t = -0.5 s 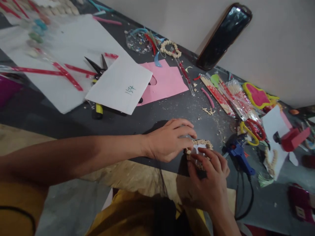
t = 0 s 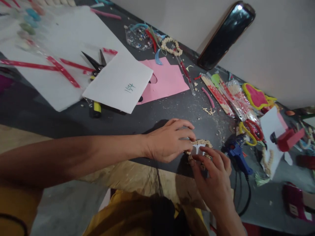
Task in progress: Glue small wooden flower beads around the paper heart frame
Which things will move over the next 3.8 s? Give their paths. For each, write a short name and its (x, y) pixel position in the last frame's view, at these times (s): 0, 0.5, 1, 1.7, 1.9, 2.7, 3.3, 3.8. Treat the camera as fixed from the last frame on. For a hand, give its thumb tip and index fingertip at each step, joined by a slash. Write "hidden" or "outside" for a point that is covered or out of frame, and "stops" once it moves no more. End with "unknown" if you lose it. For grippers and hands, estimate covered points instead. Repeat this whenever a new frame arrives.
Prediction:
left hand: (183, 147)/(189, 151) (182, 144)/(190, 148) (183, 144)/(190, 145) (181, 144)/(187, 147) (182, 144)/(189, 146) (182, 155)/(190, 153) (182, 153)/(188, 154) (176, 152)/(189, 153)
right hand: (194, 159)/(194, 157) (192, 159)/(194, 155) (192, 158)/(193, 157) (191, 156)/(193, 155) (191, 157)/(194, 155) (190, 171)/(192, 161) (194, 168)/(196, 159) (193, 158)/(194, 158)

